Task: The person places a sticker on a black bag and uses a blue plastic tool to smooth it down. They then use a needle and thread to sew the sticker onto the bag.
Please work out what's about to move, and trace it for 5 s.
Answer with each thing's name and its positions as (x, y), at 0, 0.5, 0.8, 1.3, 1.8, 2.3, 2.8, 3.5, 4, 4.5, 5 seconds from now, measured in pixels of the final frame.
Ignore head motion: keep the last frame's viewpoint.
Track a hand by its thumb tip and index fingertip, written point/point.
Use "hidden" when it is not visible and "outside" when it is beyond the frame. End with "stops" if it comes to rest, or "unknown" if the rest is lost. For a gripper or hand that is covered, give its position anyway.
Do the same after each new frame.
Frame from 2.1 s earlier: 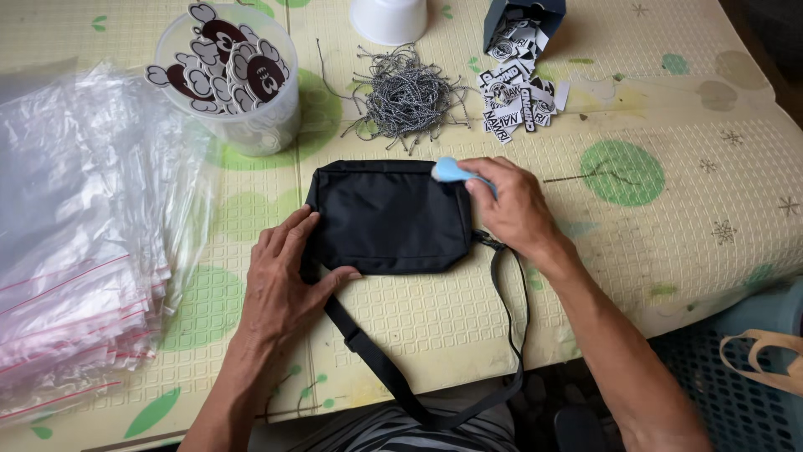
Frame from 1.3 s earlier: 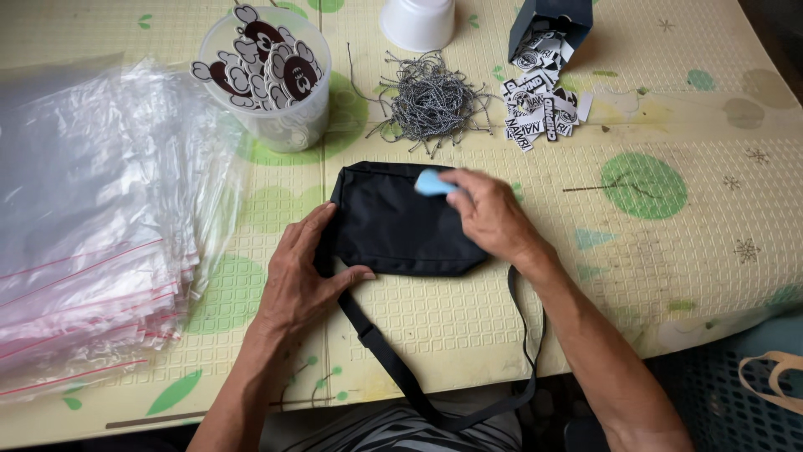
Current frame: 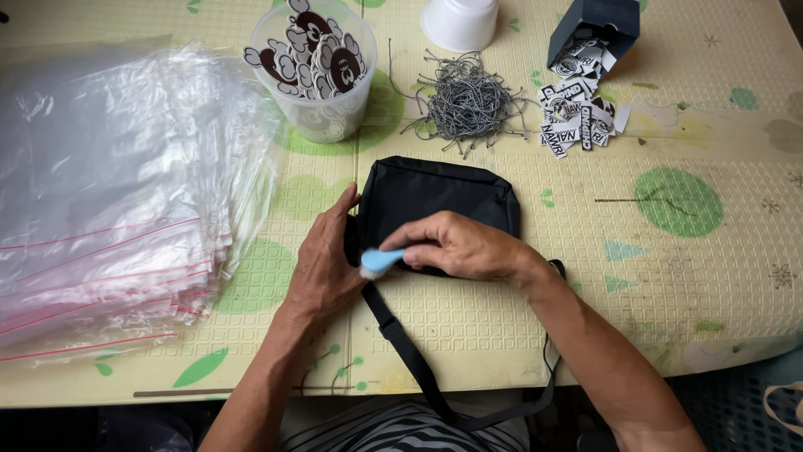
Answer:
black shoulder bag: (438, 205) (438, 219) (444, 217) (447, 214) (446, 217) (439, 218) (456, 205) (457, 212) (463, 217) (442, 221) (445, 222)
small light blue brush: (386, 259) (497, 267) (534, 276) (420, 264) (571, 270) (460, 175) (370, 210) (363, 193) (372, 162) (460, 171) (536, 252)
left hand: (389, 265)/(350, 186) (396, 275)/(372, 211) (396, 256)/(391, 237) (396, 237)/(394, 235) (411, 244)/(395, 242) (424, 262)/(380, 209) (419, 259)/(348, 182) (389, 233)/(388, 218) (383, 233)/(382, 234) (388, 227)/(384, 227) (392, 228)/(383, 224)
right hand: (403, 254)/(380, 251) (520, 282)/(496, 270) (541, 303)/(540, 267) (435, 290)/(427, 259) (577, 291)/(577, 257) (467, 193)/(461, 169) (386, 217)/(364, 201) (385, 206)/(360, 188) (385, 184)/(373, 162) (476, 193)/(462, 180) (566, 266)/(539, 249)

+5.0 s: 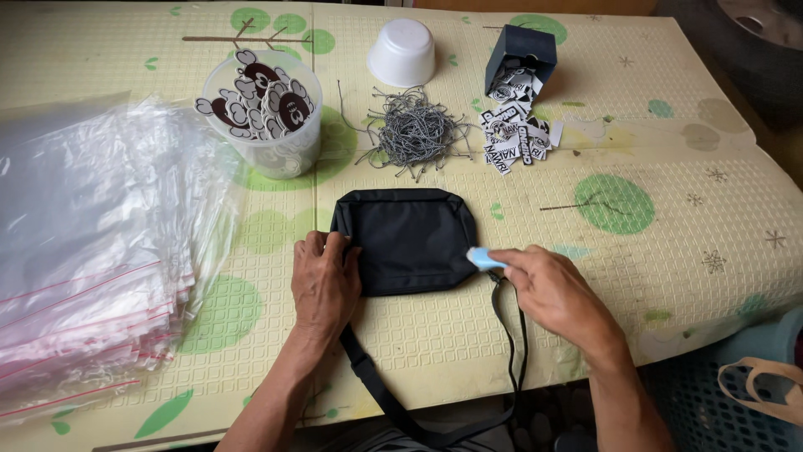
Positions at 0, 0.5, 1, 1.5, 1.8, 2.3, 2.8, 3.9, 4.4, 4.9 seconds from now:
small light blue brush: (487, 260) (438, 218) (431, 206) (430, 205) (430, 205) (431, 205) (481, 218) (456, 306) (399, 278) (402, 284)
left hand: (354, 252)/(345, 248) (355, 251)/(346, 245) (355, 251)/(345, 244) (355, 250)/(344, 242) (356, 249)/(344, 241) (356, 250)/(343, 242) (355, 248)/(343, 241) (376, 263)/(359, 268) (370, 246)/(349, 256) (369, 246)/(346, 258)
right hand: (514, 271)/(490, 258) (451, 236)/(433, 216) (440, 228)/(430, 201) (437, 228)/(429, 201) (437, 227)/(429, 201) (439, 227)/(430, 201) (491, 235)/(473, 220) (464, 326)/(461, 308) (419, 304)/(405, 293) (407, 310)/(406, 295)

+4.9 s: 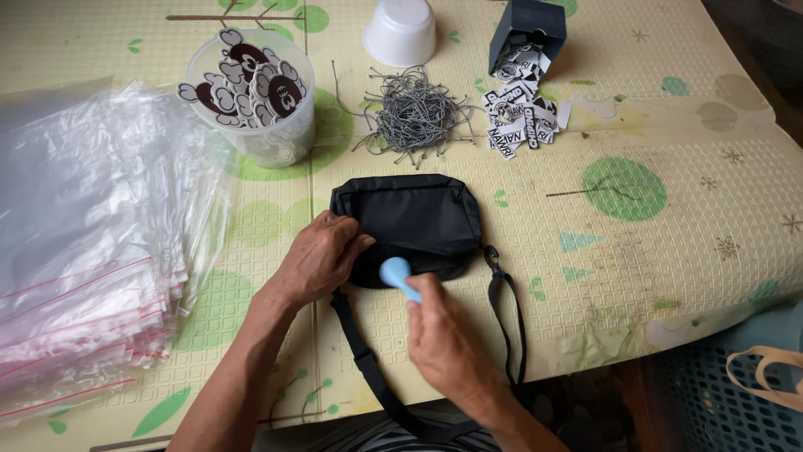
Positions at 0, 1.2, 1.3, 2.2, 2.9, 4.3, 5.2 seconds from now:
black shoulder bag: (405, 230) (404, 223) (405, 220) (454, 180) (408, 243) (410, 237) (415, 244)
small light blue brush: (403, 279) (530, 296) (546, 267) (553, 254) (440, 221) (395, 273) (461, 198)
left hand: (368, 239)/(344, 252) (446, 280)/(439, 261) (459, 273)/(447, 250) (406, 230)/(387, 228) (354, 283)/(347, 259) (365, 287)/(344, 258) (368, 287)/(343, 260)
right hand: (408, 306)/(407, 290) (540, 312)/(529, 292) (541, 288)/(550, 260) (548, 260)/(541, 253) (450, 241)/(442, 210) (421, 274)/(398, 266) (479, 212)/(463, 193)

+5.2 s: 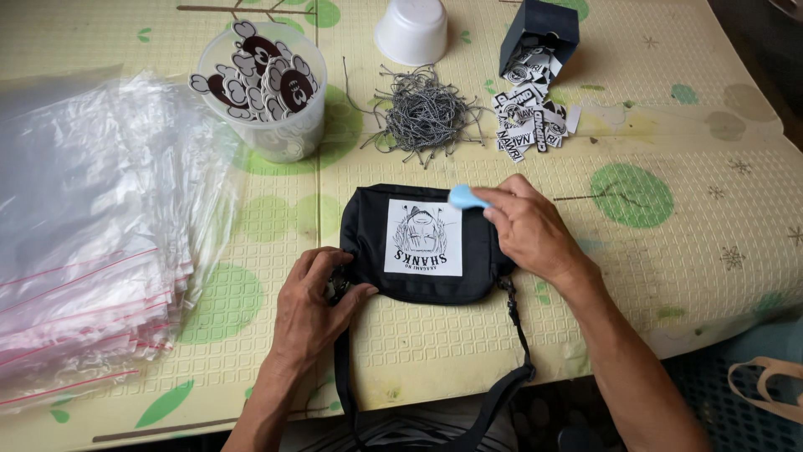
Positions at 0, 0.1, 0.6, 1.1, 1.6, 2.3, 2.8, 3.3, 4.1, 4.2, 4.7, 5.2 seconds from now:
small light blue brush: (469, 200) (458, 259) (476, 299) (442, 289) (494, 287) (397, 217) (429, 200) (430, 200) (395, 170) (396, 172) (383, 186) (505, 198)
left hand: (373, 286)/(349, 258) (373, 284)/(348, 258) (375, 285)/(349, 260) (373, 287)/(356, 261) (367, 292)/(356, 265) (372, 267)/(352, 259) (369, 208)/(353, 192) (385, 241)/(376, 224) (391, 232)/(365, 199) (390, 210)/(365, 189) (369, 216)/(372, 218) (365, 214)/(366, 207)
right hand: (487, 214)/(471, 195) (480, 265)/(457, 257) (497, 295)/(466, 290) (466, 297)/(438, 282) (518, 308)/(499, 277) (423, 234)/(399, 215) (441, 217)/(434, 188) (440, 214)/(430, 188) (414, 184)/(399, 166) (413, 182)/(399, 164) (404, 182)/(387, 175) (522, 213)/(511, 213)

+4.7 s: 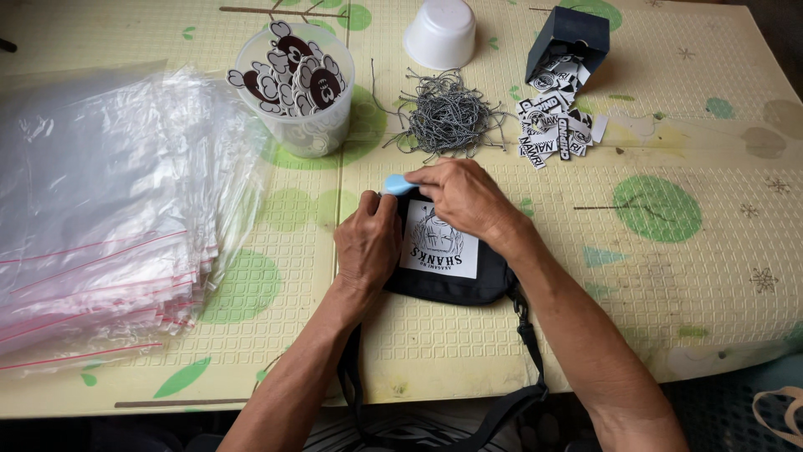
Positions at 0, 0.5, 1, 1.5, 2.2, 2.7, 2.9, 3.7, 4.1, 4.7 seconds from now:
black shoulder bag: (440, 246) (443, 245) (427, 239) (419, 239) (414, 240) (416, 241) (414, 240) (416, 241) (416, 238) (430, 239)
small light blue brush: (403, 185) (523, 203) (558, 219) (532, 201) (500, 193) (516, 221) (526, 248) (536, 233) (526, 261) (546, 298)
left hand: (387, 213)/(390, 215) (383, 210)/(384, 204) (514, 202)/(503, 195) (503, 195)/(485, 213) (476, 214)/(470, 196) (495, 201)/(481, 197) (493, 213)/(477, 198) (491, 209)/(490, 207) (478, 222)/(493, 197) (514, 234)/(517, 203)
right hand: (424, 181)/(407, 174) (540, 219)/(529, 218) (571, 237)/(561, 212) (541, 217)/(534, 192) (516, 203)/(503, 188) (540, 231)/(519, 216) (553, 262)/(531, 252) (557, 242)/(534, 225) (556, 270)/(525, 250) (570, 313)/(549, 292)

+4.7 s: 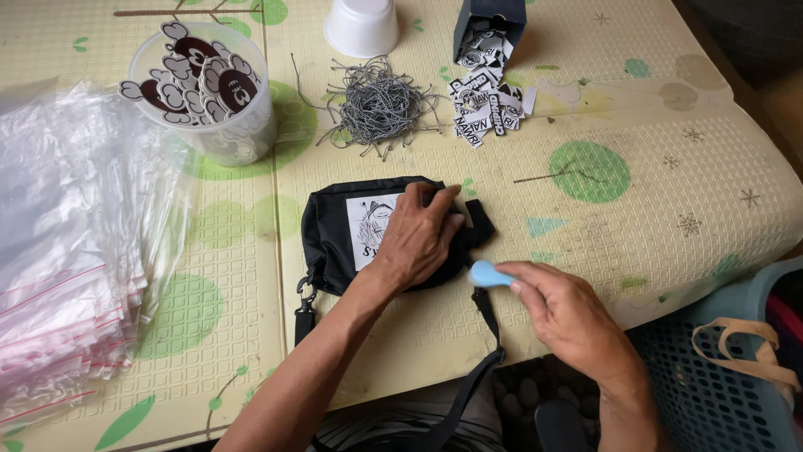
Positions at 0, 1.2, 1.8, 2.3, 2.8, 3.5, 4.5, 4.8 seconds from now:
small light blue brush: (492, 276) (497, 234) (461, 232) (495, 225) (480, 240) (473, 239) (460, 238) (462, 238)
left hand: (456, 217)/(455, 186) (441, 224)/(449, 221) (434, 210)/(432, 232) (467, 223)/(452, 218) (440, 237)/(442, 206) (439, 233)/(442, 205) (428, 228)/(433, 211) (429, 230)/(433, 211)
right hand: (515, 287)/(495, 269) (515, 253)/(508, 227) (482, 252)/(461, 236) (516, 242)/(501, 221) (500, 260)/(482, 241) (488, 252)/(476, 233) (478, 249)/(461, 230) (480, 253)/(458, 230)

